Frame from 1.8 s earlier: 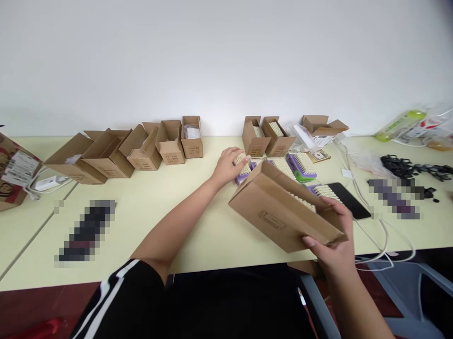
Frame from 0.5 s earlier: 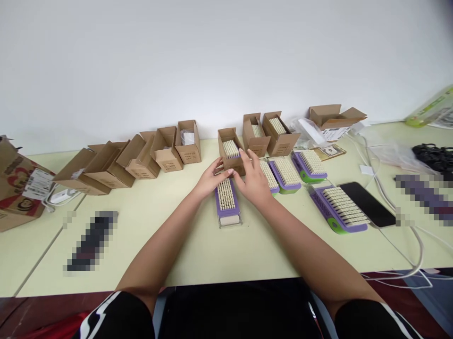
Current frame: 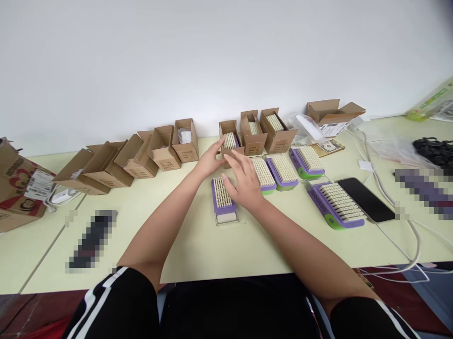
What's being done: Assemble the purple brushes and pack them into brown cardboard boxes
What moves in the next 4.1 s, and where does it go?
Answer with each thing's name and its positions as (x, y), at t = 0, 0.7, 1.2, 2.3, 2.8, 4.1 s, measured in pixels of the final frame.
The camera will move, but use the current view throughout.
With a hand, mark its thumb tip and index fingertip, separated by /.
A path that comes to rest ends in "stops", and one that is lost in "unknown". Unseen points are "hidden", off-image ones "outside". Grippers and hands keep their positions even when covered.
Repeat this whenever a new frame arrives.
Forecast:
brown cardboard box: (185, 140) (185, 140) (182, 138) (215, 184) (230, 203) (231, 208)
purple and green brush: (223, 199) (223, 199) (223, 203) (282, 224) (309, 159) (254, 175)
left hand: (228, 159)/(227, 137) (215, 138)/(210, 128) (198, 160)/(197, 163) (208, 202)/(194, 172) (213, 223)/(215, 189) (212, 226)/(216, 190)
right hand: (225, 175)/(223, 155) (216, 186)/(215, 190) (209, 205)/(209, 190) (277, 229)/(283, 204) (282, 196)/(312, 150) (250, 189)/(256, 151)

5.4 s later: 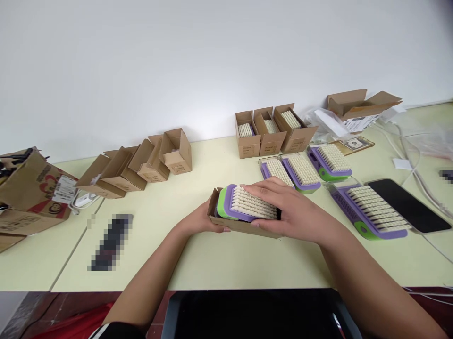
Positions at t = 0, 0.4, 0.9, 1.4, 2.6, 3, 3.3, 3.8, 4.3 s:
brown cardboard box: (244, 220) (244, 215) (240, 209) (242, 213) (220, 167) (226, 144) (227, 137) stops
brown cardboard box: (176, 152) (176, 152) (176, 152) (176, 152) (176, 152) (176, 152) (176, 152) (174, 146) (198, 169)
purple and green brush: (249, 204) (240, 206) (230, 210) (239, 212) (219, 166) (226, 139) (226, 133) stops
left hand: (231, 232)/(232, 193) (230, 232)/(234, 196) (229, 232)/(234, 198) (223, 233)/(221, 186) (230, 187)/(207, 158) (221, 165)/(221, 160) (221, 159)/(222, 157) (192, 151)/(179, 137) (200, 179)/(192, 183)
right hand: (255, 222)/(240, 187) (252, 225)/(234, 204) (225, 235)/(220, 213) (268, 202)/(256, 187) (276, 194)/(267, 197) (277, 192)/(268, 196) (275, 193)/(266, 196) (305, 175)/(292, 175) (277, 181)/(280, 174)

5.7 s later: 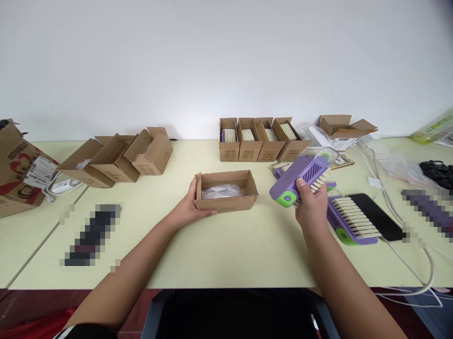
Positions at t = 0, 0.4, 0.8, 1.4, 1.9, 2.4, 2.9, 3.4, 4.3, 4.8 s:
brown cardboard box: (226, 190) (231, 195) (232, 200) (229, 209) (228, 210) (228, 214) (228, 213) (231, 210) (242, 204) (240, 205)
purple and green brush: (302, 177) (323, 179) (303, 181) (273, 185) (250, 195) (247, 209) (233, 202) (236, 207) (242, 203) (234, 204)
left hand: (215, 213)/(200, 173) (214, 216)/(200, 175) (214, 219)/(205, 176) (202, 210)/(206, 177) (202, 214)/(207, 178) (203, 223)/(207, 181) (204, 227)/(209, 182) (206, 222)/(207, 181) (221, 222)/(208, 177) (222, 230)/(210, 178)
right hand: (298, 180)/(306, 174) (299, 189)/(323, 177) unknown

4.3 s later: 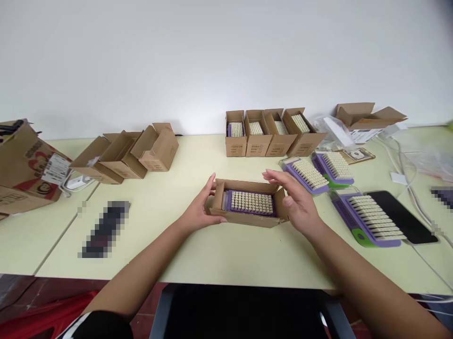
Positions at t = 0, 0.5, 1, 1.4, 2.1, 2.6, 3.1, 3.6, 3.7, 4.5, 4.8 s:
brown cardboard box: (249, 202) (247, 203) (236, 193) (205, 166) (208, 147) (216, 139) (215, 135) stops
brown cardboard box: (156, 148) (156, 148) (156, 148) (156, 148) (156, 148) (156, 148) (156, 148) (161, 146) (163, 148) (253, 203) (244, 205)
purple and green brush: (250, 202) (242, 204) (238, 191) (206, 159) (208, 141) (216, 132) (216, 127) stops
left hand: (227, 221)/(213, 174) (229, 228)/(216, 175) (223, 211)/(203, 168) (211, 188)/(175, 162) (219, 164)/(197, 147) (218, 156)/(194, 133) (210, 153)/(204, 143) (172, 157)/(161, 148) (175, 159)/(165, 150) (244, 224)/(250, 211) (244, 235)/(239, 233)
right hand: (282, 199)/(267, 173) (238, 233)/(236, 209) (257, 211)/(248, 192) (259, 182)/(260, 170) (253, 186)/(251, 177) (250, 189)/(247, 184) (250, 191)/(245, 188) (251, 190)/(247, 185) (252, 190)/(247, 185) (285, 200)/(274, 191) (264, 201)/(261, 201)

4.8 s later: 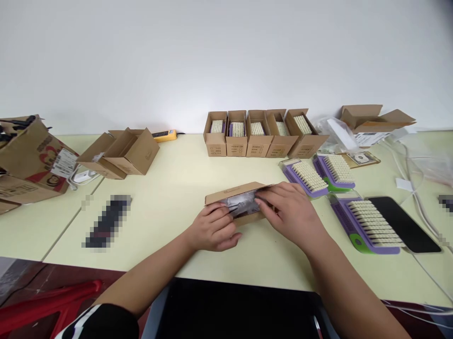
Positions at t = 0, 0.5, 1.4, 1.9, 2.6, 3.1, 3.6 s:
brown cardboard box: (239, 204) (237, 206) (246, 238) (247, 221) (244, 226) (245, 218) (236, 220)
purple and green brush: (305, 177) (305, 177) (300, 176) (295, 174) (249, 206) (241, 216) (227, 223)
left hand: (238, 234)/(234, 231) (231, 234)/(222, 220) (212, 234)/(219, 226) (219, 218)/(213, 225) (204, 214)/(213, 219) (216, 211)/(218, 202) (217, 215)/(219, 220)
right hand: (259, 201)/(257, 202) (256, 222)/(273, 228) (287, 184)/(313, 166) (276, 206)/(332, 159) (257, 231)/(255, 186) (257, 229)/(244, 207) (244, 245)/(229, 221)

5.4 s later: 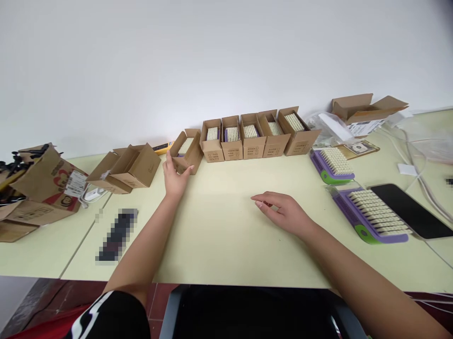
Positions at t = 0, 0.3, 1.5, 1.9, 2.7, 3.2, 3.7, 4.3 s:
brown cardboard box: (136, 166) (136, 166) (186, 187) (246, 213) (256, 219) (256, 213) (253, 218) (252, 216)
purple and green brush: (332, 165) (332, 165) (332, 165) (332, 165) (323, 166) (345, 139) (259, 196) (252, 212)
left hand: (192, 168)/(168, 152) (197, 167)/(182, 146) (185, 202)/(174, 211) (235, 222)/(223, 226) (239, 240)/(234, 196) (239, 238)/(225, 182) (240, 235)/(235, 188) (241, 239)/(236, 190)
right hand: (259, 203)/(251, 202) (260, 202)/(252, 202) (264, 199)/(257, 198) (326, 154)/(318, 155) (315, 169)/(335, 155) (332, 163)/(350, 132) (268, 216)/(257, 181) (267, 226)/(241, 206)

